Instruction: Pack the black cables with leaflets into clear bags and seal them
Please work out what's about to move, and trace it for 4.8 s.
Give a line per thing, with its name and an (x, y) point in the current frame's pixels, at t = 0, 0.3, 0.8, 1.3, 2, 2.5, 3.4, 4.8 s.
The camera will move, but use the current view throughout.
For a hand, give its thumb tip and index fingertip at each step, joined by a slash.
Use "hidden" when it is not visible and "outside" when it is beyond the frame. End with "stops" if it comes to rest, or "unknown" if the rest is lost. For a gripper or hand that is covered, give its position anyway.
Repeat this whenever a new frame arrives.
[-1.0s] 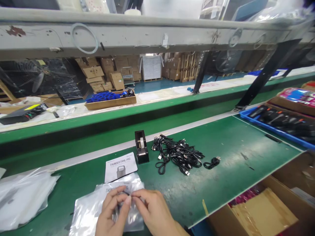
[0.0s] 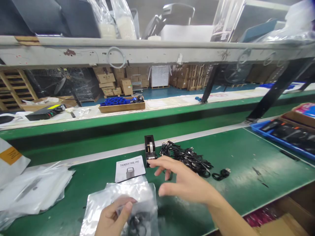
coiled black cable: (140, 210) (141, 216) (146, 210) (147, 210) (144, 215) (137, 205) hidden hidden
clear plastic bag: (134, 208) (140, 211) (145, 204) (145, 205) (143, 208) (136, 201) hidden hidden
Thunder Trail Pro leaflet: (135, 212) (140, 214) (144, 208) (145, 208) (142, 213) (135, 203) hidden hidden
right hand: (156, 200)/(147, 173) (148, 182)/(145, 192) (150, 182)/(147, 174) (160, 184)/(147, 187) (151, 150)/(151, 155) (152, 176)/(154, 183) (141, 200)/(142, 201) (167, 197)/(171, 205)

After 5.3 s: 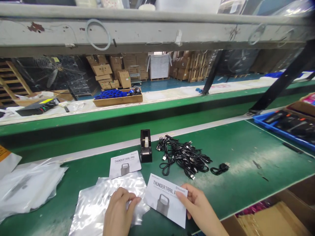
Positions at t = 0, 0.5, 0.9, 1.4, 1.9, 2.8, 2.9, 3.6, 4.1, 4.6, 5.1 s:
Thunder Trail Pro leaflet: (166, 199) (161, 198) (157, 208) (142, 203) (111, 202) (114, 201) (114, 201) (116, 196) (114, 205) (95, 225) (119, 201)
clear plastic bag: (113, 201) (114, 203) (113, 203) (114, 201) (117, 200) (119, 200) (119, 200) (120, 197) (116, 205) (87, 218) (117, 199)
coiled black cable: (165, 167) (165, 167) (165, 167) (165, 167) (161, 174) (150, 191) (144, 194) (136, 195) (123, 207) (99, 228) (119, 203)
left hand: (138, 195)/(137, 203) (137, 199)/(138, 203) (140, 203)/(138, 203) (137, 202)/(138, 204) (137, 198)/(137, 202) unknown
right hand: (175, 190)/(178, 199) (171, 191)/(172, 198) (165, 197)/(168, 203) (154, 203)/(157, 201) (164, 175)/(154, 167) (161, 195)/(160, 192) (156, 202)/(154, 198) (146, 205)/(144, 202) (118, 198)/(119, 205) (77, 218)/(84, 207) (131, 195)/(132, 160)

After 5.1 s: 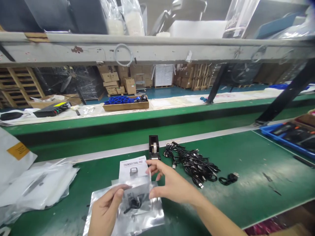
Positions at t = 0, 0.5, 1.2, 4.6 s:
coiled black cable: (133, 204) (137, 201) (139, 207) hidden
black tape dispenser: (154, 148) (154, 148) (154, 148) (161, 153)
pile of black cables: (192, 163) (192, 163) (192, 163) (191, 174)
left hand: (124, 190)/(126, 188) (126, 189)/(127, 184) (135, 187)/(132, 196) (156, 228)/(154, 202)
right hand: (147, 195)/(146, 162) (148, 175)/(142, 174) (158, 152)/(159, 157) (169, 166)/(169, 160)

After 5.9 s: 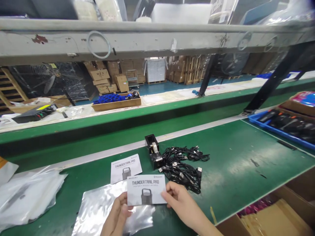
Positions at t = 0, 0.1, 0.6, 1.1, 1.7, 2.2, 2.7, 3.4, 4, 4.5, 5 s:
Thunder Trail Pro leaflet: (147, 189) (143, 187) (149, 183) (158, 178) (161, 194) (161, 221) (156, 211) (141, 206) (127, 204) (117, 203) (117, 203)
clear plastic bag: (113, 208) (113, 208) (116, 206) (114, 206) (115, 208) (116, 209) (114, 210) hidden hidden (120, 202) (120, 202)
coiled black cable: hidden hidden hidden hidden hidden hidden hidden (176, 181) (179, 181) (151, 192) (155, 194)
right hand: (159, 191)/(163, 197) (160, 185)/(163, 191) (163, 183)/(165, 189) (171, 179)/(173, 184) (173, 198)/(177, 207) (171, 226)/(179, 232) (169, 209)/(175, 218) (156, 209)/(156, 223) (177, 180)/(178, 175) (160, 190)/(160, 188) (164, 199)/(160, 197)

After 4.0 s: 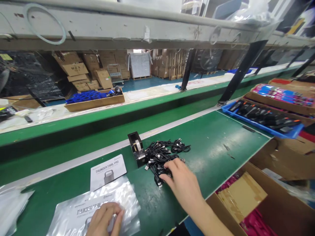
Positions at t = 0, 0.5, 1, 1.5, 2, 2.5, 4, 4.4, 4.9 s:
Thunder Trail Pro leaflet: (106, 214) (96, 214) (95, 214) (99, 212) (92, 224) outside (120, 226) (126, 223) (124, 218)
clear plastic bag: hidden (97, 214) (97, 214) (99, 212) (92, 223) outside (117, 223) (123, 219) (122, 215)
coiled black cable: (161, 177) (130, 196) (136, 197) (127, 212) (99, 227) hidden (119, 233) (125, 229) (124, 222)
right hand: (160, 176)/(160, 171) (141, 191)/(142, 188) (146, 199)/(143, 197) (136, 209)/(131, 211) (107, 219)/(105, 224) outside (129, 195)/(121, 199) (141, 188)/(125, 191) (137, 152)/(139, 157)

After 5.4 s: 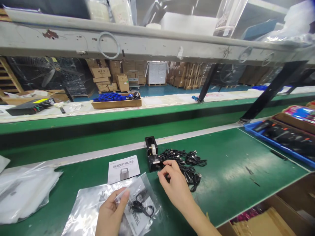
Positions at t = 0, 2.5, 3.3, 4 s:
Thunder Trail Pro leaflet: hidden (162, 203) (157, 199) (151, 213)
clear plastic bag: (96, 210) (96, 210) (120, 207) (114, 207)
left hand: (130, 190)/(128, 188) (133, 209)/(132, 205) (131, 204)/(131, 214) (130, 209)/(131, 210)
right hand: (159, 174)/(160, 180) (168, 198)/(162, 194) (166, 198)/(159, 198) (164, 207)/(164, 220)

